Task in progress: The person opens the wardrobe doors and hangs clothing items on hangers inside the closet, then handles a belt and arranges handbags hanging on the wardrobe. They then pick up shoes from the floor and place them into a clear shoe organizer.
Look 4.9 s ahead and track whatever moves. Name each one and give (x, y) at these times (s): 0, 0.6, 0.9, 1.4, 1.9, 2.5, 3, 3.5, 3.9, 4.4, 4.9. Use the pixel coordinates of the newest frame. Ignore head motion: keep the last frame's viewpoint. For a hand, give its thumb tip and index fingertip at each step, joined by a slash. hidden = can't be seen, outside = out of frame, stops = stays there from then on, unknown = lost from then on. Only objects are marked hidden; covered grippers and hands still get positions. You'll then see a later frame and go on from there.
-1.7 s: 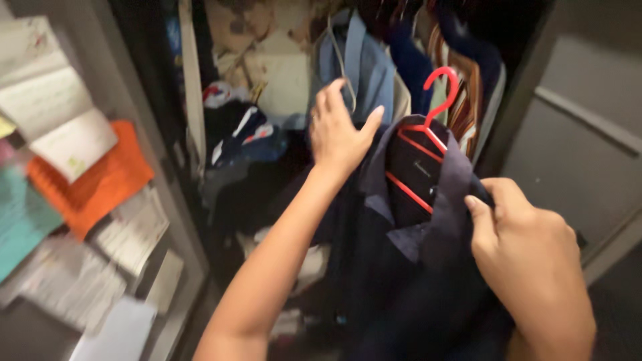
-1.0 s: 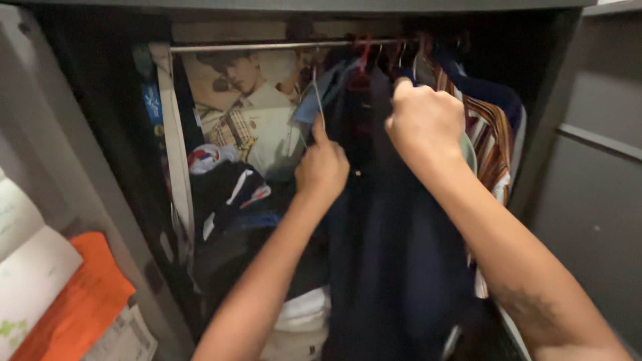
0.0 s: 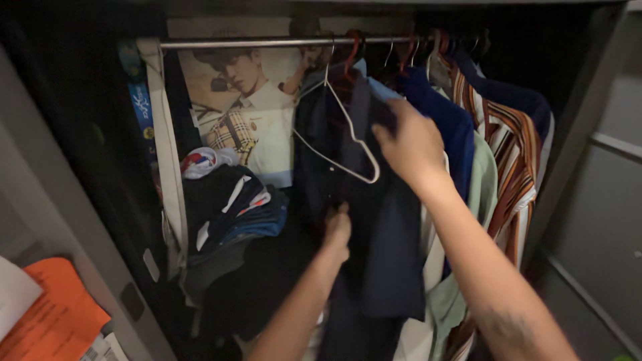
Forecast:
navy shirt on red hanger: (366, 221) (362, 199) (364, 207) (375, 215) (377, 201) (357, 216) (338, 194) (262, 155) (233, 167) (249, 178) (288, 170)
light blue shirt: (383, 90) (383, 90) (383, 90) (383, 90) (383, 90) (383, 90) (383, 90) (383, 90) (383, 90) (309, 134) (340, 185)
left hand: (344, 205)/(335, 205) (316, 192)/(316, 198) (321, 192)/(318, 193) (308, 169)/(307, 172) (325, 194)/(321, 199) (321, 187)/(322, 191) (325, 215)/(322, 217) (287, 214)/(265, 203) (221, 230)/(208, 226) (256, 241)/(250, 237) (334, 298)/(305, 296)
right hand: (380, 129)/(392, 107) (410, 220)/(419, 220) (386, 286)/(390, 277) (416, 282)/(424, 275) (386, 303)/(390, 297) (397, 319)/(401, 316) outside (513, 329)/(541, 312) (313, 206)/(318, 193) (347, 162)/(346, 150) (389, 350)/(391, 323)

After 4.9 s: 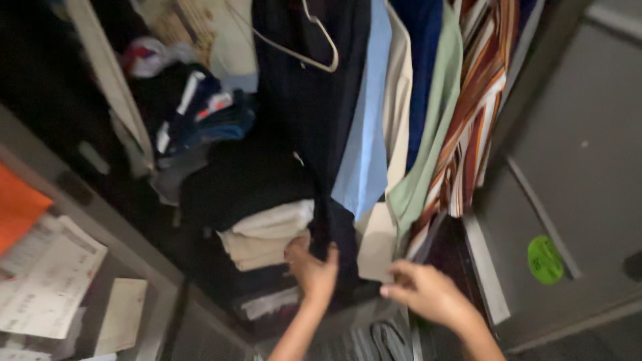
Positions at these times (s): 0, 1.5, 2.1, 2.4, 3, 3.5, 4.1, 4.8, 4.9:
navy shirt on red hanger: (316, 110) (42, 50) stops
gray wardrobe door with paper notes: (80, 281) (63, 338) (115, 285) (147, 277) (219, 236) (78, 322) outside outside outside
plain gray wardrobe door: (567, 180) (435, 201) (379, 193) (379, 193) (394, 219) (403, 250) (430, 306) (568, 161) (568, 161)
left hand: (339, 244)/(312, 237) outside outside outside (255, 336)/(239, 323) outside outside outside outside
right hand: (387, 297)/(392, 274) (419, 311)/(422, 273) (357, 353)/(355, 331) (369, 293)/(373, 270) (371, 277)/(384, 256) (372, 330)/(398, 299) (403, 309)/(436, 280) outside outside

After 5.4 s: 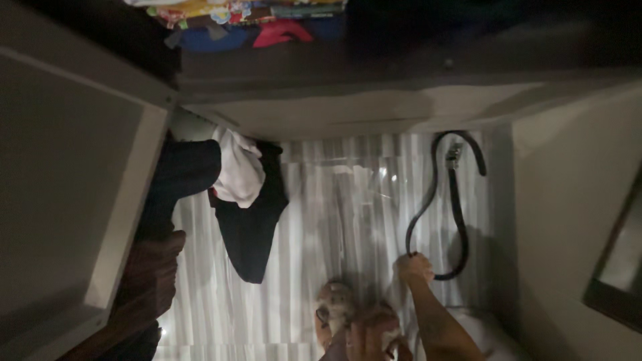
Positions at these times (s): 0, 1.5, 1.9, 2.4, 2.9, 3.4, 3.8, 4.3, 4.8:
left hand: (383, 318)/(362, 296) outside unknown

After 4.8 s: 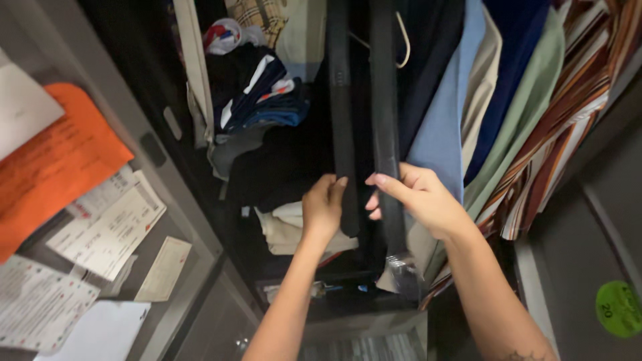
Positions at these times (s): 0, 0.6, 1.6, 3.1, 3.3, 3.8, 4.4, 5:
gray wardrobe door with paper notes: (100, 221) (100, 221) (100, 221) (188, 277) (243, 262) (262, 250) (263, 240) (263, 240)
plain gray wardrobe door: (587, 261) (587, 261) (587, 261) (467, 186) (449, 196) (421, 199) (415, 189) (415, 189)
black leather belt: (383, 120) (341, 89) hidden hidden hidden hidden hidden hidden
left hand: (342, 180)/(337, 184) (356, 210)/(352, 201) (262, 324)/(208, 336) outside (279, 346)/(255, 330) (320, 257)/(304, 255) (312, 276)/(295, 276) (328, 327)/(333, 328)
right hand: (376, 171)/(367, 176) (349, 166)/(360, 148) (389, 302)/(380, 287) (430, 270)/(439, 244) (410, 265)/(410, 256) (362, 254)/(380, 254) (377, 290)/(393, 278) (394, 309)/(400, 302)

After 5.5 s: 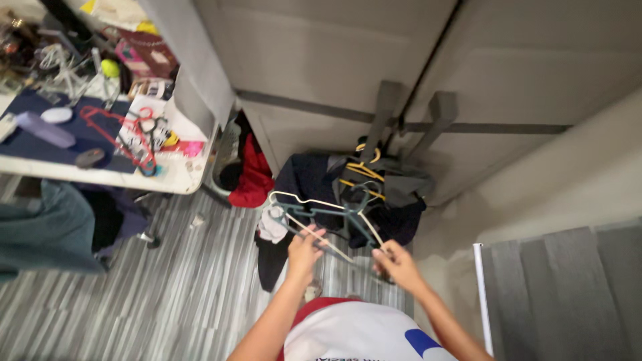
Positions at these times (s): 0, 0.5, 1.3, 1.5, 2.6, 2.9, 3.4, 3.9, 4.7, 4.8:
gray and white hangers: (329, 229) (296, 275) (298, 214) (285, 221) (328, 312) (254, 355) (155, 335) (191, 211) (221, 139) (223, 141)
dark jacket on yellow hanger: (351, 196) (351, 196) (376, 209) (375, 215) (392, 220) stops
left hand: (313, 232)/(315, 225) (271, 265)/(280, 278) (301, 192)/(298, 191) (289, 202)/(287, 205) (284, 302)/(292, 293) (222, 358)/(225, 345) (137, 342)/(142, 329) (191, 247)/(196, 243) (230, 159)/(232, 164) (232, 160)/(233, 166)
right hand: (376, 254)/(378, 256) (376, 228)/(382, 223) (402, 196)/(402, 194) (404, 198)/(403, 194) (367, 333)/(370, 325) (309, 338)/(310, 327) (226, 335)/(225, 323) (230, 234)/(233, 226) (245, 163)/(250, 158) (246, 162)/(251, 159)

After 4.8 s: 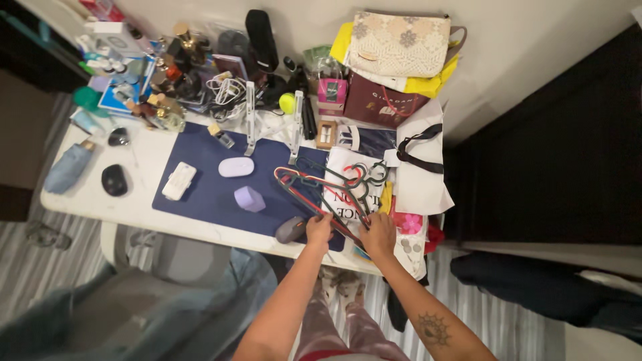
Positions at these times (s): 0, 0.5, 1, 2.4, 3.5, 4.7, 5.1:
gray and white hangers: (329, 199) (341, 197) (335, 197) outside outside outside outside
red and black hangers: (333, 196) (339, 194) (333, 194) (259, 359) outside outside outside
left hand: (331, 212)/(329, 216) (310, 209)/(330, 213) (337, 212)/(342, 216) (258, 342)/(265, 343) (463, 344)/(466, 355) (527, 295)/(537, 299) (556, 309)/(561, 319)
right hand: (362, 225)/(368, 220) (371, 228)/(376, 225) (368, 232)/(375, 227) outside outside outside outside

